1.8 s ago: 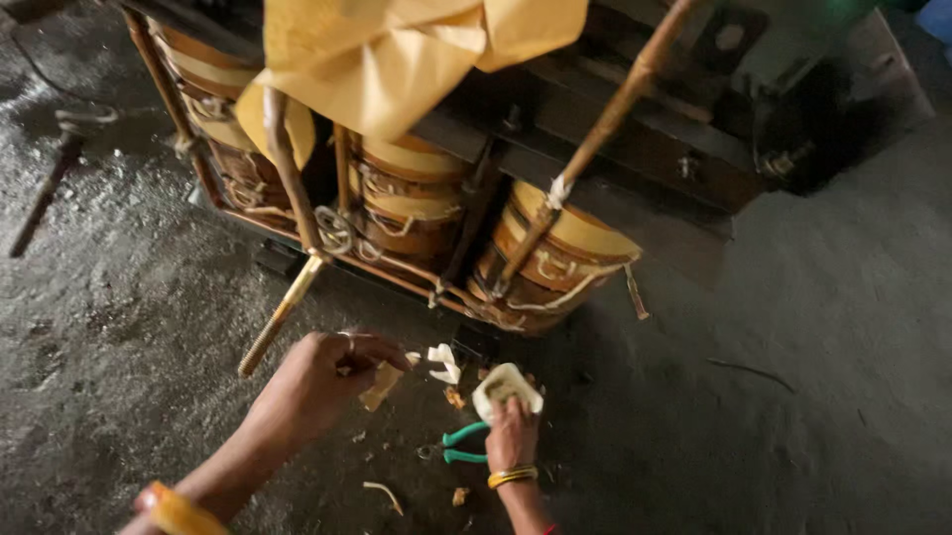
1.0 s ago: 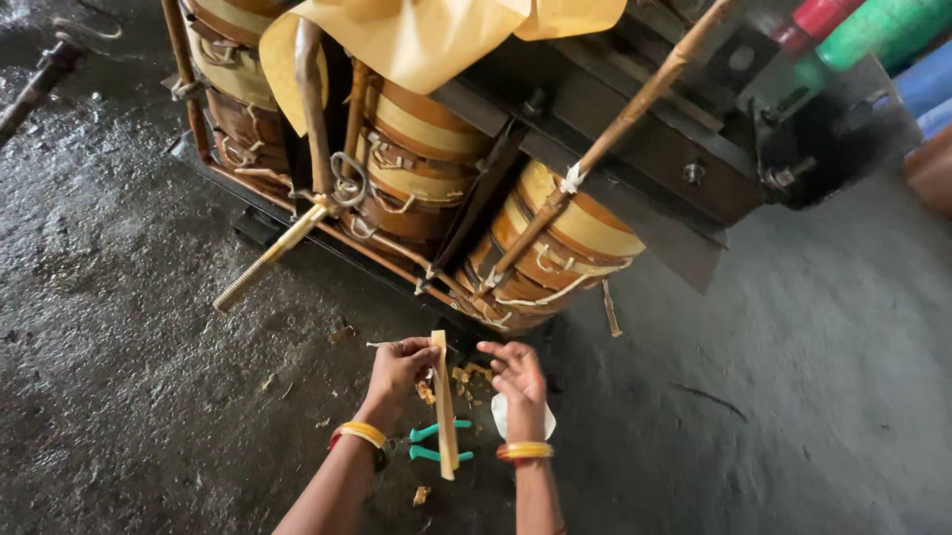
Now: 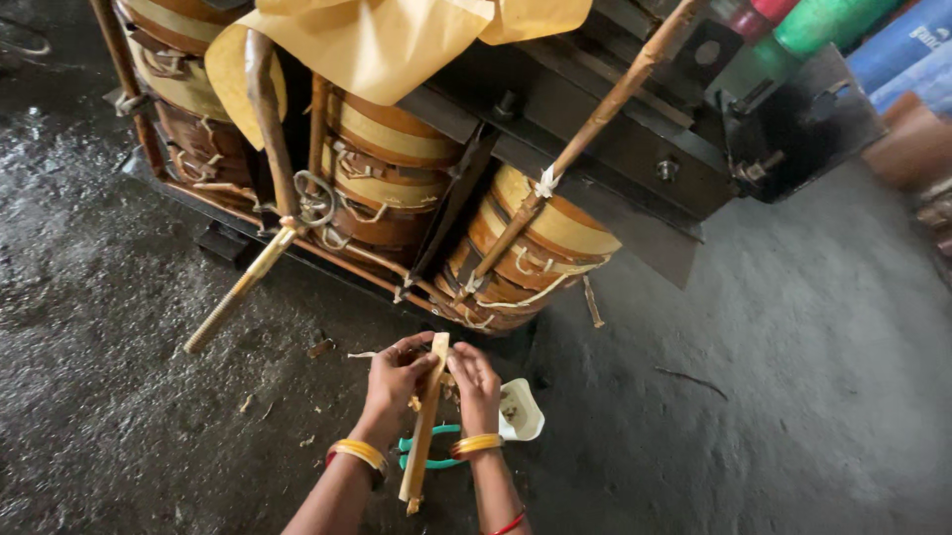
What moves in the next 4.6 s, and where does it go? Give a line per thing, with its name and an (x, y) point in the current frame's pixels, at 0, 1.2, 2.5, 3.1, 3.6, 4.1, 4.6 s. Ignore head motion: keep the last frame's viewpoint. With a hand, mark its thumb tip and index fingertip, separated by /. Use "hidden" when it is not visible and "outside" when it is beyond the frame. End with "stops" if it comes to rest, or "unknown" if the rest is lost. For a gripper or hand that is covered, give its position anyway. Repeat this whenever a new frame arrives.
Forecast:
narrow tan paper strip: (425, 422) (490, 394) (504, 362) (499, 334) (447, 299) stops
left hand: (434, 356)/(433, 340) (494, 332)/(499, 322) (505, 338)/(495, 333) (499, 339)/(488, 320) (478, 325)/(461, 322) (476, 346)/(473, 336) (472, 333)/(475, 335)
right hand: (453, 362)/(452, 351) (489, 335)/(484, 328) (503, 344)/(499, 336) (500, 337)/(500, 347) (507, 336)/(493, 317) (491, 329)/(489, 321) (498, 329)/(500, 329)

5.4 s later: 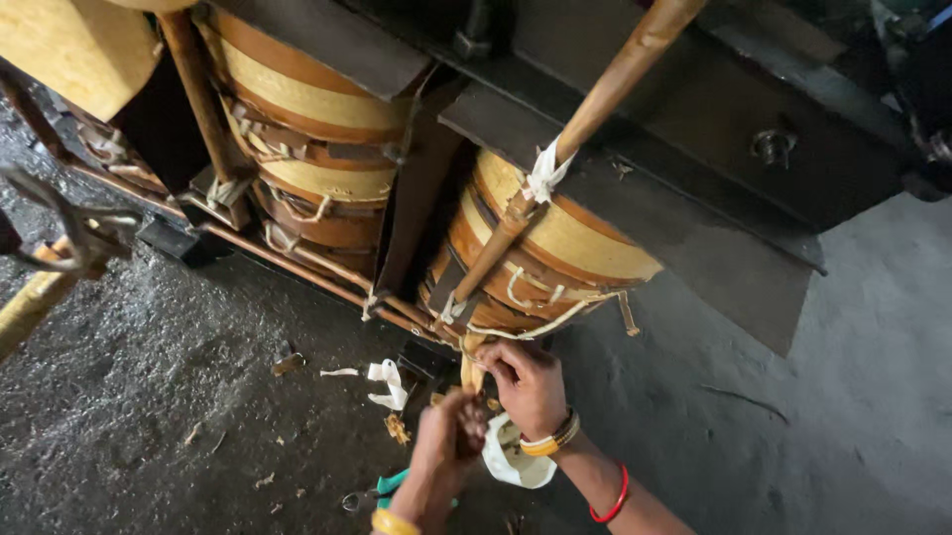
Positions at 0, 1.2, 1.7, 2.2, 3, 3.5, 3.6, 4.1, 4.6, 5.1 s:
narrow tan paper strip: (472, 370) (459, 437) (434, 342) (486, 330) (455, 414) (486, 342) (486, 332) (502, 342) (435, 408) (462, 341)
left hand: (469, 388)/(474, 398) (477, 380)/(490, 395) (466, 352)/(470, 346) (458, 360)/(466, 348) (465, 361)/(472, 377) (467, 341)/(472, 339) (468, 344)/(467, 347) (465, 366)/(469, 341) (460, 359)/(458, 370) (470, 357)/(476, 362)
right hand: (485, 354)/(488, 356) (490, 381)/(487, 354) (483, 354)/(497, 352) (476, 362)/(473, 344) (491, 377)/(486, 345) (490, 351)/(505, 346) (489, 366)/(492, 354) (472, 356)/(470, 349) (496, 382)/(483, 349) (485, 367)/(490, 369)

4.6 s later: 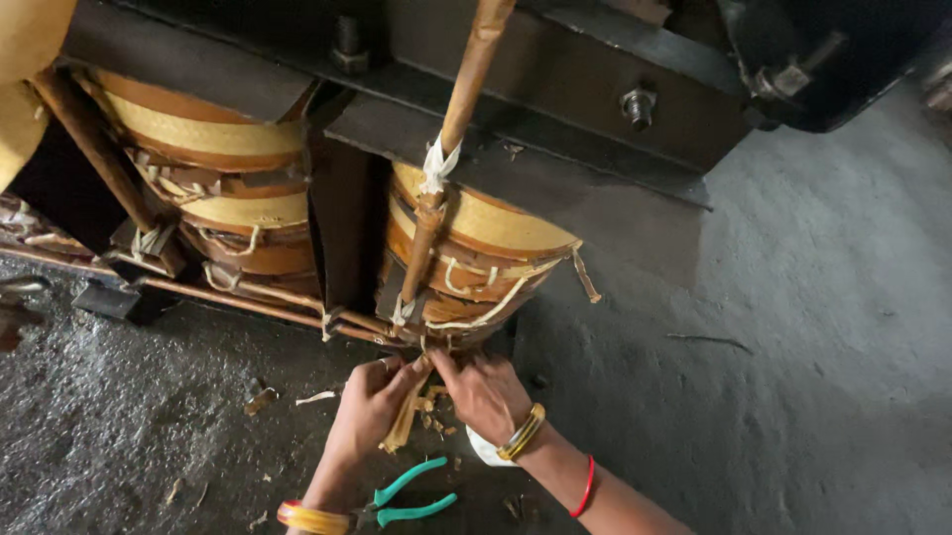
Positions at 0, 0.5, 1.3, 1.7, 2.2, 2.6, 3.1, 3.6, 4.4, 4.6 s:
narrow tan paper strip: (405, 412) (417, 344) (427, 351) (417, 356) (435, 334) (442, 340) (422, 351) (414, 343) (434, 346) (432, 349)
left hand: (418, 361)/(420, 372) (428, 358)/(436, 361) (421, 362)/(426, 349) (404, 349)/(409, 349) (423, 355)/(432, 355) (427, 347)/(423, 343) (423, 358)/(422, 364) (411, 343)/(417, 345) (425, 344)/(426, 344) (426, 347)/(415, 342)
right hand: (457, 375)/(439, 348) (442, 363)/(447, 364) (427, 359)/(422, 364) (433, 373)/(434, 356) (430, 363)/(435, 368) (447, 401)/(446, 341) (435, 358)/(422, 356) (446, 381)/(436, 347) (451, 401)/(448, 367) (438, 411)/(443, 342)

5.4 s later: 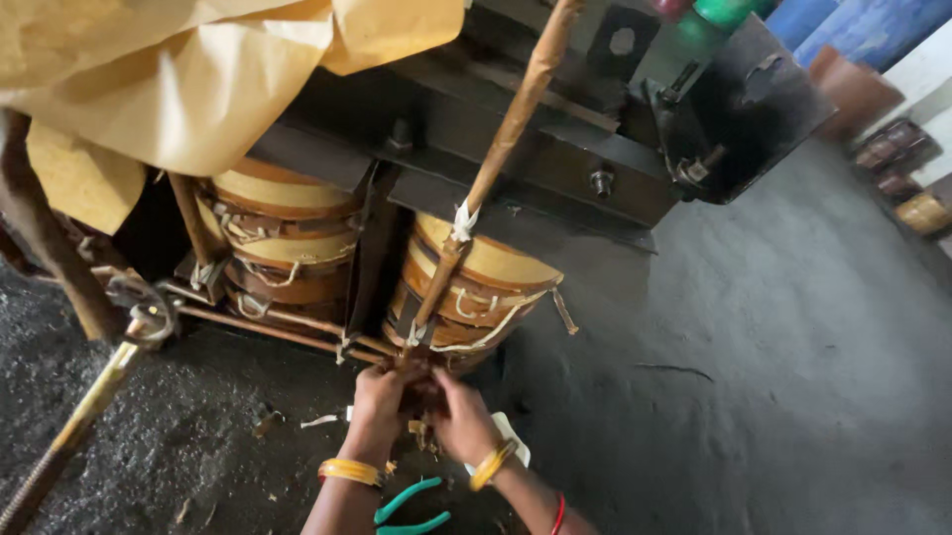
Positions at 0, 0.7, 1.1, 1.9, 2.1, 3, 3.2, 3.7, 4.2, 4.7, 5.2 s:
small white plastic tub: (506, 443) (485, 441) (495, 437) (491, 445) stops
left hand: (417, 364)/(420, 358) (407, 361)/(397, 361) (411, 346)/(416, 359) (407, 363)/(414, 360) (412, 365)/(403, 362) (429, 368)/(440, 357) (430, 366)/(443, 360) (432, 366)/(437, 362) (428, 368)/(429, 359) (429, 360)/(428, 354) (425, 367)/(418, 353)
right hand: (426, 408)/(430, 360) (477, 475)/(482, 448) (485, 473)/(485, 446) (429, 379)/(430, 358) (429, 380)/(424, 362) (427, 360)/(424, 353) (429, 363)/(428, 360) (437, 360)/(438, 353) (436, 413)/(424, 384) (445, 388)/(436, 363) (434, 376)/(437, 351)

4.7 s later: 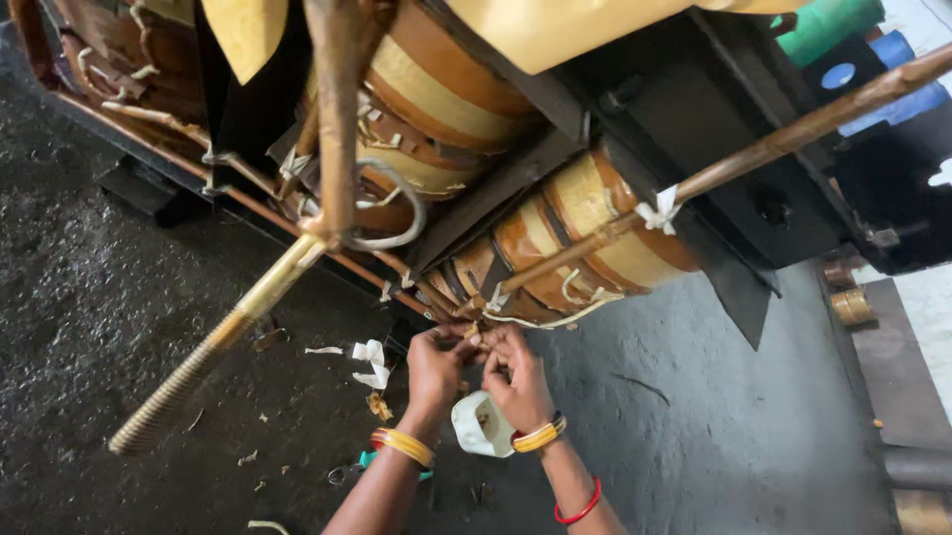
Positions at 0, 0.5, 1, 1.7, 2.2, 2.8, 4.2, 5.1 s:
left hand: (475, 333)/(473, 326) (478, 341)/(473, 324) (478, 336)/(484, 334) (477, 329)/(477, 330) (464, 333)/(473, 339) (456, 335)/(468, 328) (484, 344)/(481, 341) unknown
right hand: (487, 367)/(486, 339) (483, 353)/(494, 328) (492, 330)/(493, 327) (505, 358)/(510, 336) (485, 340)/(483, 331) (499, 358)/(491, 337) (486, 462)/(497, 432) (617, 392)/(653, 386)

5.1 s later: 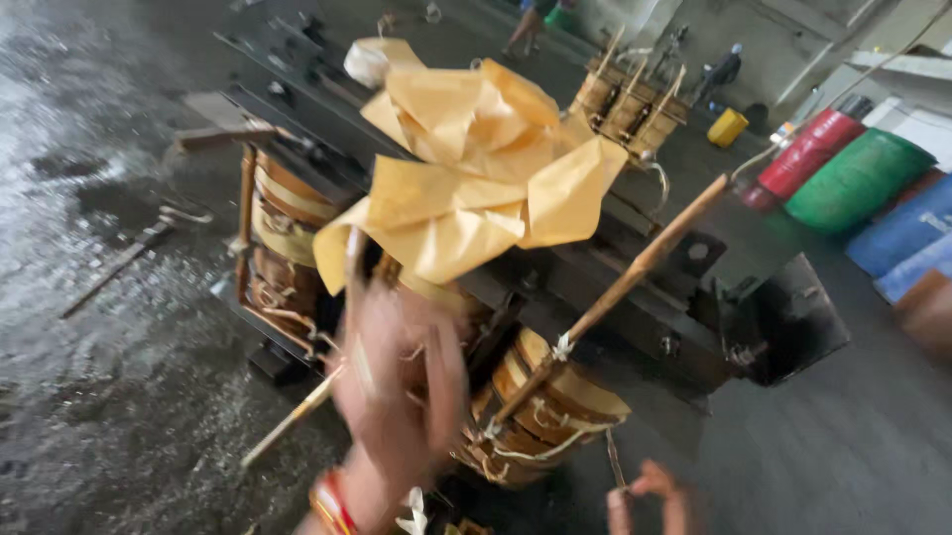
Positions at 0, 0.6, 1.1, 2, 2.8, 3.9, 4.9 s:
large crumpled tan paper sheet: (469, 171) (430, 149) (440, 152) (493, 154) (479, 209) (509, 236) (482, 209)
wide tan paper piece: hidden hidden hidden hidden (699, 420) (642, 440) (690, 481)
left hand: (429, 330)/(435, 332) (368, 193)/(358, 159) (346, 162)/(365, 138) (322, 146)/(334, 115) (619, 341)/(676, 313) (601, 332)/(618, 330) (579, 297)/(585, 292)
right hand: (613, 491)/(639, 482) (423, 237)/(440, 151) (425, 183)/(428, 180) (410, 177)/(435, 151) (781, 503)/(782, 466) (697, 492)/(690, 489) (739, 521)/(732, 533)

